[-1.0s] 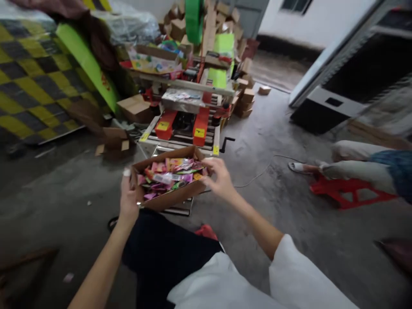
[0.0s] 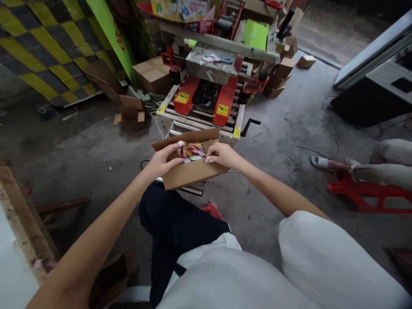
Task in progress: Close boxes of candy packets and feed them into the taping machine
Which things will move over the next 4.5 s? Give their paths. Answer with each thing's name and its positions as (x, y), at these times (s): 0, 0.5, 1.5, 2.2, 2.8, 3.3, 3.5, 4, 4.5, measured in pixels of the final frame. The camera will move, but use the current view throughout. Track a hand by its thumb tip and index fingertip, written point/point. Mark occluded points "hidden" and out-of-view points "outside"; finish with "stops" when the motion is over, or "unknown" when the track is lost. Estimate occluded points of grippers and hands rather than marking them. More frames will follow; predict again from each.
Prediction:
cardboard box of candy packets: (190, 159) (192, 159) (190, 157) (193, 163) (194, 159) (202, 156) (202, 153) (196, 125) (200, 99)
left hand: (182, 161)/(182, 146) (188, 154)/(182, 160) (201, 180)/(196, 159) (199, 182)/(198, 167) (185, 166)/(178, 154) (200, 162)/(188, 146) (198, 163)/(188, 147) (170, 171)/(160, 162) (170, 206)/(162, 195)
right hand: (205, 161)/(208, 160) (206, 162)/(208, 161) (190, 138)/(187, 119) (193, 166)/(187, 154) (199, 146)/(191, 138) (200, 139)/(199, 126) (196, 182)/(197, 152) (186, 142)/(188, 119) (175, 183)/(174, 164)

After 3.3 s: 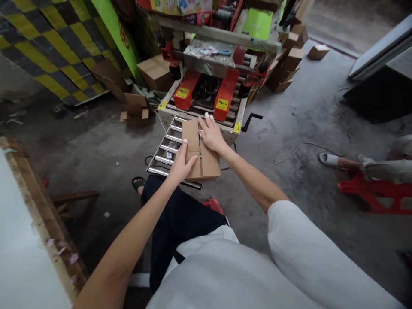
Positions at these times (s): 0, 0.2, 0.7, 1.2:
cardboard box of candy packets: (200, 149) (200, 146) (195, 119) (199, 93)
left hand: (197, 155)/(186, 140) (195, 156)/(186, 141) (168, 164)/(159, 155) (169, 197)/(161, 186)
right hand: (198, 133)/(197, 120) (193, 175)/(194, 145) (185, 136)/(187, 113) (174, 176)/(173, 158)

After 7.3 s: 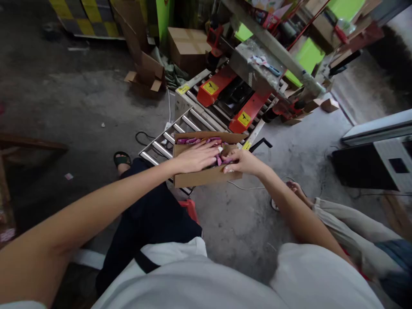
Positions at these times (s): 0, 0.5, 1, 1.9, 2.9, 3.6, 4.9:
cardboard box of candy packets: (209, 158) (211, 157) (208, 153) (208, 162) (204, 158) (204, 151) hidden
left hand: (214, 158)/(224, 148) (207, 160)/(205, 140) (206, 157)/(202, 151) (207, 151)/(198, 148) (198, 162)/(187, 147) (195, 155)/(189, 137) unknown
right hand: (221, 169)/(224, 167) (221, 159)/(221, 144) (212, 153)/(212, 156) (215, 169)/(213, 160) (209, 142)/(214, 128) (192, 186)/(198, 161) (172, 181)/(176, 171)

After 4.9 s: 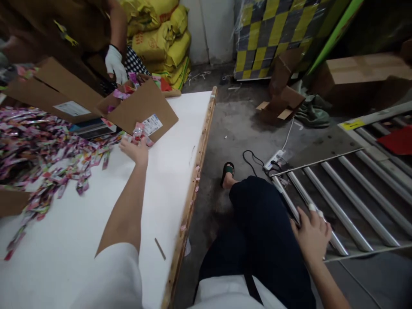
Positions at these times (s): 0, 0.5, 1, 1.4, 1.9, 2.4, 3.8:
cardboard box of candy packets: (140, 108) (140, 108) (140, 108) (140, 108) (142, 110) (136, 125) (107, 238)
red and white candy packet: (138, 133) (138, 131) (127, 120) (98, 92) (117, 96) outside outside
right hand: (292, 217)/(299, 209) (290, 218)/(299, 209) (289, 220)/(298, 205) (289, 219)/(298, 204) (290, 219)/(297, 206) (290, 213)/(299, 204) (139, 218)/(133, 215)

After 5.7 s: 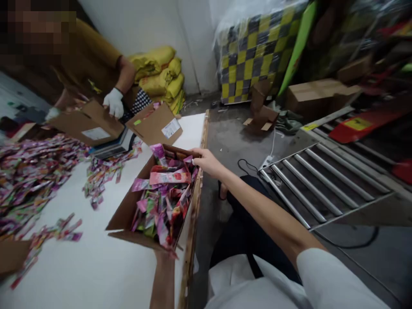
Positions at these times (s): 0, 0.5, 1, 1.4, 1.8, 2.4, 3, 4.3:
cardboard box of candy packets: (158, 199) (304, 157) (380, 184) (394, 185) (394, 185) (394, 185) (380, 183) (345, 186)
green candy packet: hidden hidden hidden outside outside (398, 196) (398, 196) hidden
pink candy packet: hidden hidden (327, 179) (329, 178) outside hidden hidden hidden
purple candy packet: hidden hidden hidden hidden hidden outside (388, 178) hidden
right hand: (196, 160)/(186, 156) (392, 171)/(378, 152) outside outside outside outside outside (368, 206)/(382, 201)

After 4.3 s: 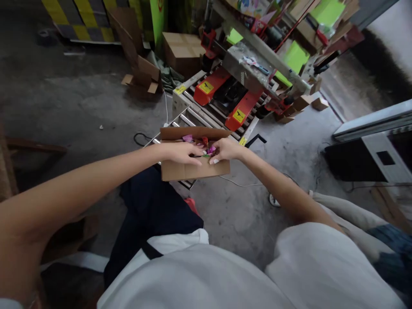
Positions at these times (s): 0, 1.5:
left hand: (201, 162)/(206, 158) (196, 180)/(202, 168)
right hand: (209, 164)/(215, 156) (206, 163)/(201, 156)

